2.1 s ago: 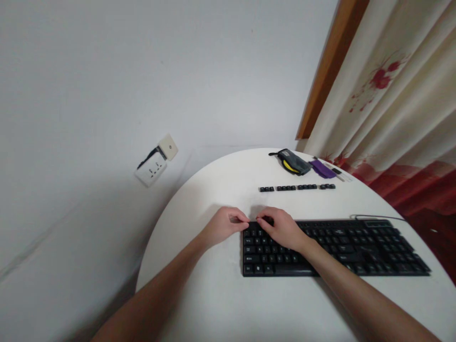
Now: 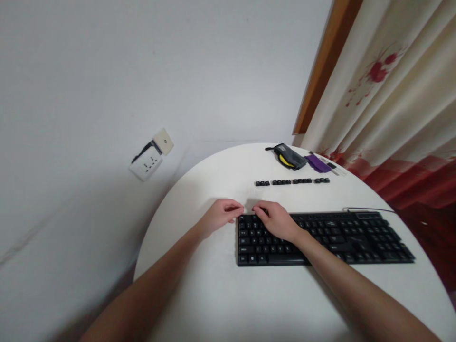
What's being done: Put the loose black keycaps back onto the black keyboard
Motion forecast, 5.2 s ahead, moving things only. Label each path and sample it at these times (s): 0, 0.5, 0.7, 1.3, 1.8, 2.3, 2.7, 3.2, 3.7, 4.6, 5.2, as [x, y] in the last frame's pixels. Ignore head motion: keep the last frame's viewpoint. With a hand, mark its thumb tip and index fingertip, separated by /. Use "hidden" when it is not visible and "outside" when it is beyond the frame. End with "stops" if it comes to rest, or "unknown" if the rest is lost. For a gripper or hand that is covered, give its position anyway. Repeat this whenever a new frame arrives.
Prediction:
black keycap: [258, 183] [258, 183] [258, 183] [258, 183] [258, 183] [254, 184] [257, 202] [255, 204] [255, 193] [261, 213] [260, 214]
black keycap: [263, 183] [263, 183] [263, 183] [263, 183] [263, 183] [259, 183] [262, 201] [260, 205] [273, 202] [270, 205] [268, 209]
left hand: [245, 211]/[245, 211] [245, 208]/[245, 212] [247, 213]/[245, 212] [246, 195]/[244, 188] [263, 188]/[261, 179] [260, 187]/[259, 183] [263, 206]/[264, 201] [266, 210]/[265, 203] [261, 197]/[260, 193] [263, 213]/[264, 214] [262, 212]/[263, 215]
right hand: [255, 209]/[254, 217] [254, 210]/[253, 216] [252, 214]/[253, 216] [254, 210]/[253, 216] [254, 210]/[253, 215] [261, 203]/[258, 209] [264, 204]/[262, 200] [264, 204]/[264, 205] [273, 201]/[269, 200] [269, 204]/[265, 205] [268, 208]/[265, 211]

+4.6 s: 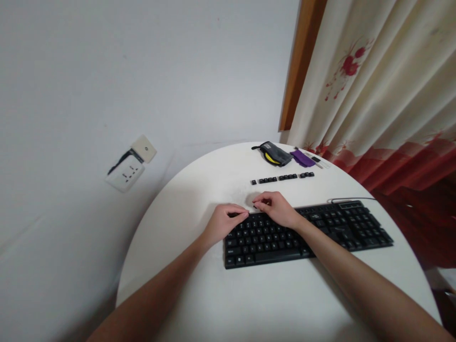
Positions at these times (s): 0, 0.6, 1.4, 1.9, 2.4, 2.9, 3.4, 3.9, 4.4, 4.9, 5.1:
black keycap: [255, 205] [253, 209] [252, 216] [252, 215] [252, 215] [252, 212] [251, 214] hidden hidden hidden hidden
left hand: [249, 214]/[251, 214] [247, 213]/[249, 215] [248, 218]/[249, 211] [242, 217]/[253, 219] [233, 217]/[252, 219] [234, 214]/[250, 214] [236, 217]/[250, 219] [233, 198]/[235, 192] [260, 185]/[259, 176] [260, 184]/[260, 180] [260, 189]/[261, 185]
right hand: [255, 204]/[252, 205] [254, 208]/[251, 211] [252, 219]/[249, 212] [252, 214]/[254, 218] [252, 216]/[251, 217] [253, 211]/[252, 215] [252, 214]/[251, 216] [252, 205]/[252, 214] [252, 205]/[254, 215] [257, 198]/[259, 206] [263, 189]/[264, 187]

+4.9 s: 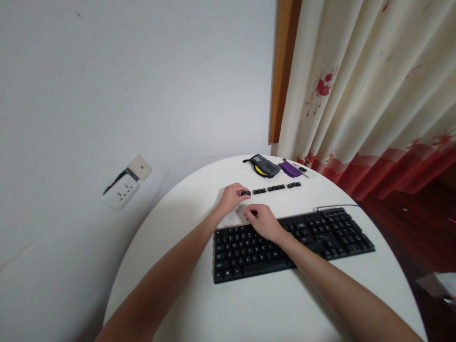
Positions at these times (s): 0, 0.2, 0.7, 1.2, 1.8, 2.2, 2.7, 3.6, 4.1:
black keycap: [243, 193] [242, 199] [244, 213] [248, 226] [249, 226] [249, 226] [249, 226] [249, 226] hidden
black keycap: [248, 193] [247, 199] [253, 202] [252, 202] [250, 203] [258, 216] [254, 224] stops
left hand: [250, 196]/[250, 193] [250, 201]/[250, 198] [246, 214]/[250, 210] [251, 228]/[252, 228] stops
right hand: [246, 210]/[248, 218] [251, 202]/[253, 199] [254, 201]/[250, 201] [252, 204]/[251, 200] [251, 202]/[249, 201] [259, 216]/[256, 216] [259, 224]/[256, 224] [259, 226]/[255, 227] [256, 223]/[259, 227]

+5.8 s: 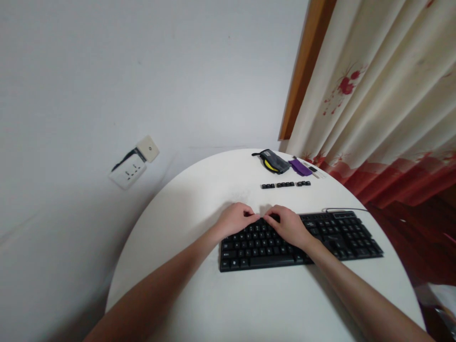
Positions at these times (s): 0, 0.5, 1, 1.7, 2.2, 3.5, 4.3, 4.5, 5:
black keycap: [264, 186] [264, 186] [264, 186] [263, 194] [270, 213] [273, 215] [271, 217] [271, 218] hidden
black keycap: [269, 186] [269, 186] [269, 186] [269, 196] [276, 212] [280, 209] [277, 216] stops
left hand: [260, 215]/[255, 222] [259, 213]/[252, 221] [262, 194]/[260, 182] [271, 199]/[271, 196] [277, 218]/[279, 215] [275, 216]/[281, 219] [274, 218]/[276, 218] stops
right hand: [265, 216]/[266, 219] [268, 215]/[267, 219] [301, 195]/[297, 199] [290, 202]/[288, 200] [279, 214]/[278, 215] [281, 209]/[277, 209] [278, 216]/[275, 217] [279, 217]/[276, 218] [277, 215]/[279, 219]

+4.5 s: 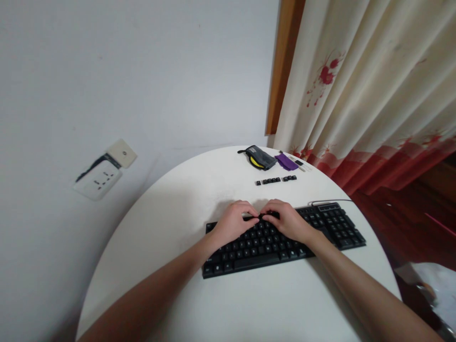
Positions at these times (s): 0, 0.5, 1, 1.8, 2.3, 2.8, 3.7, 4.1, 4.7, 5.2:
black keycap: [258, 182] [258, 182] [258, 182] [258, 182] [258, 182] [258, 181] [264, 207] [270, 214] stops
black keycap: [264, 181] [264, 181] [264, 181] [264, 181] [264, 181] [263, 181] [275, 205] [276, 210] [277, 213] [276, 215]
left hand: [259, 219]/[260, 219] [259, 218]/[260, 218] [260, 219]/[261, 221] [258, 214]/[261, 215] [258, 188]/[255, 179] [263, 185]/[263, 183] [268, 210]/[272, 205] [272, 217]/[272, 215] [270, 214]/[276, 215] [270, 218]/[273, 210]
right hand: [263, 217]/[260, 218] [262, 214]/[263, 219] [261, 215]/[262, 217] [266, 209]/[265, 215] [284, 191]/[280, 198] [287, 189]/[284, 196] [277, 204]/[272, 205] [278, 210]/[276, 213] [278, 214]/[278, 214] [278, 216]/[277, 214]

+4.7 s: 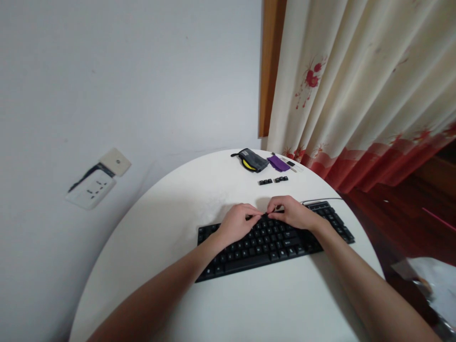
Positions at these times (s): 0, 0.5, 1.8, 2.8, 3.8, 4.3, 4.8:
black keycap: [261, 182] [261, 182] [261, 182] [261, 182] [270, 202] [273, 207] [275, 212]
black keycap: [266, 181] [266, 181] [266, 181] [266, 181] [275, 202] [279, 203] [279, 206]
left hand: [261, 216]/[267, 217] [261, 220]/[264, 212] [260, 216]/[265, 206] [263, 187]/[260, 177] [280, 208]/[279, 205] [274, 208]/[278, 207] [276, 213]/[278, 213]
right hand: [268, 215]/[269, 216] [269, 217]/[268, 216] [266, 215]/[266, 215] [293, 180]/[288, 187] [276, 207]/[277, 205] [280, 205]/[275, 208] [280, 206]/[278, 208]

